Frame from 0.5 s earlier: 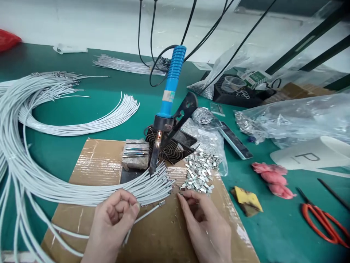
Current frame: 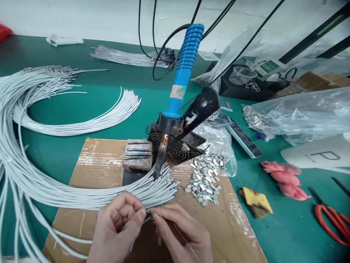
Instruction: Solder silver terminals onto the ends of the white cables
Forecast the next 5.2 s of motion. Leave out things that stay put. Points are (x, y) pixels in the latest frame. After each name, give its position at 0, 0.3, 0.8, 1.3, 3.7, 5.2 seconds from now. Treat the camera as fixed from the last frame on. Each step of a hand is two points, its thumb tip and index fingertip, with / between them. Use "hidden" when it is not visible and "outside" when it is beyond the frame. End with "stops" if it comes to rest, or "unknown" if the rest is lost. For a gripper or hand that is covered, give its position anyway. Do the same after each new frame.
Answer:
white cable: (129, 224) (128, 223) (129, 222) (130, 222) (134, 198) (136, 192)
thin solder wire: (185, 240) (183, 238) (193, 234) (188, 228) hidden (168, 196)
small silver terminal: (149, 212) (148, 211) (148, 209) (152, 211) (153, 186) (154, 179)
left hand: (152, 206)/(141, 217) (152, 205)/(141, 215) (154, 205)/(143, 215) (153, 214)/(143, 220) (150, 191)/(146, 195) (151, 182)/(150, 187)
right hand: (154, 214)/(149, 211) (153, 215)/(147, 210) (163, 207)/(161, 205) (156, 205)/(151, 207) unknown

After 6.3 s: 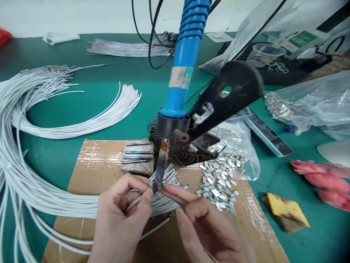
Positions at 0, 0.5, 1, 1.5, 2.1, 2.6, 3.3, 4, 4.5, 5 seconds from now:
thin solder wire: (172, 211) (170, 208) (168, 209) (168, 207) (168, 205) stops
right hand: (177, 204)/(181, 231) (176, 205)/(179, 228) (175, 205)/(178, 228) (174, 204)/(177, 227) (173, 205)/(177, 227) stops

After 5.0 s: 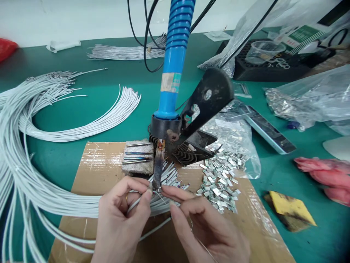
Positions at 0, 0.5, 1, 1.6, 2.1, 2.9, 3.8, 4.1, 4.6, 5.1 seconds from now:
left hand: (148, 190)/(147, 199) (148, 189)/(147, 197) (148, 188)/(147, 196) (153, 191)/(147, 198) (158, 192)/(148, 199) (159, 192)/(149, 202) (147, 190)/(148, 202) stops
right hand: (170, 203)/(175, 223) (171, 203)/(175, 224) (169, 204)/(175, 224) (169, 205)/(173, 223) (169, 204)/(173, 224) (169, 203)/(173, 223) (169, 202)/(172, 222) (168, 202)/(171, 220) (166, 200)/(168, 214) (166, 202)/(168, 216)

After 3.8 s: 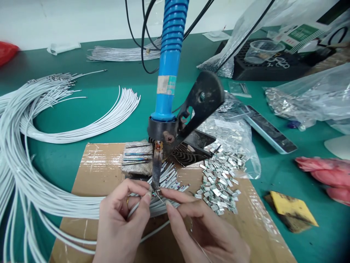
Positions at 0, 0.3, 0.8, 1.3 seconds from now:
right hand: (168, 203)/(171, 223) (167, 203)/(170, 221) (165, 201)/(167, 215) (165, 203)/(167, 217)

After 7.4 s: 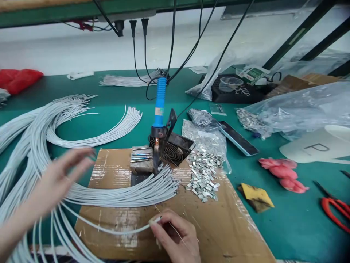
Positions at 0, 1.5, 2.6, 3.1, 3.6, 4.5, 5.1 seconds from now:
white cable: (134, 231) (141, 220) (146, 229) (144, 230) (149, 233) (145, 225) (146, 229)
thin solder wire: (172, 226) (195, 223) (192, 233) (192, 234) (191, 231) (185, 235) (179, 224)
left hand: (92, 163)/(94, 153) (157, 208)/(155, 229) (164, 220)/(160, 236) (157, 225)/(159, 239) (161, 229)/(160, 245) (166, 210)/(156, 226) (168, 220)/(160, 226)
right hand: (152, 223)/(152, 234) (179, 209)/(170, 209) (166, 219)/(159, 218) (166, 221)/(161, 218) (164, 230)/(164, 241) (164, 223)/(160, 223) (166, 215)/(167, 235)

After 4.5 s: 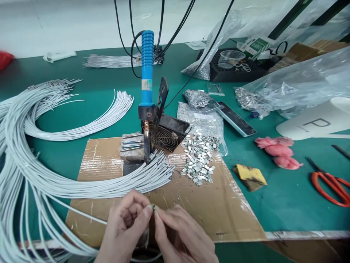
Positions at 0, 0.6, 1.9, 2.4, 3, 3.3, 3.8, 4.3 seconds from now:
thin solder wire: (178, 223) (172, 212) (184, 210) (192, 194) (184, 218) (181, 217) (179, 213) (185, 209)
small silver terminal: hidden hidden hidden (175, 190) (154, 202) (151, 199) (154, 198) (154, 203)
left hand: (157, 201)/(148, 216) (160, 210)/(152, 216) (156, 204)/(148, 207) (157, 206)/(149, 212) (155, 203)/(152, 216) (147, 196)/(148, 207) (156, 197)/(150, 206) (158, 199)/(146, 208)
right hand: (156, 212)/(151, 215) (158, 204)/(159, 224) (158, 195)/(151, 201) (172, 186)/(172, 202) (157, 203)/(152, 207) (153, 199)/(150, 208) (156, 196)/(154, 208) (157, 198)/(152, 202)

